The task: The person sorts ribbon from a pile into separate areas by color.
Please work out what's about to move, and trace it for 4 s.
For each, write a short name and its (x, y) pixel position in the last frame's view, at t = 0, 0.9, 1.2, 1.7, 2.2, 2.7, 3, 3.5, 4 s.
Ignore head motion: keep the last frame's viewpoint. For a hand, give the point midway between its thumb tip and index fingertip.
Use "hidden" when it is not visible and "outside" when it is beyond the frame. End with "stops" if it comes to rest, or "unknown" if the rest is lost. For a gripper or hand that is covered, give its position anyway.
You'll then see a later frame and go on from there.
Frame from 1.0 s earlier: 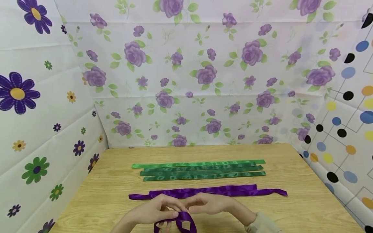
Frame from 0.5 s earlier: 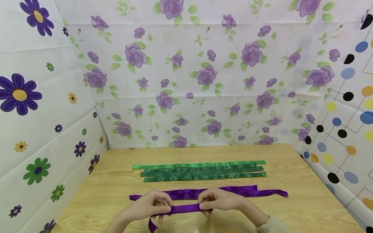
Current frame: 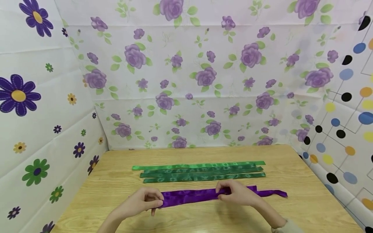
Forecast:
purple satin ribbon: (189, 199) (179, 192) (182, 190) (187, 191) (191, 191) (194, 196) (197, 200) (200, 205) hidden
left hand: (162, 200) (161, 175) (171, 175) (171, 175) (158, 188) (155, 198) (154, 202) (155, 203) unknown
right hand: (214, 194) (219, 209) (197, 194) (200, 201) (219, 190) (230, 189) (235, 192) (241, 197) unknown

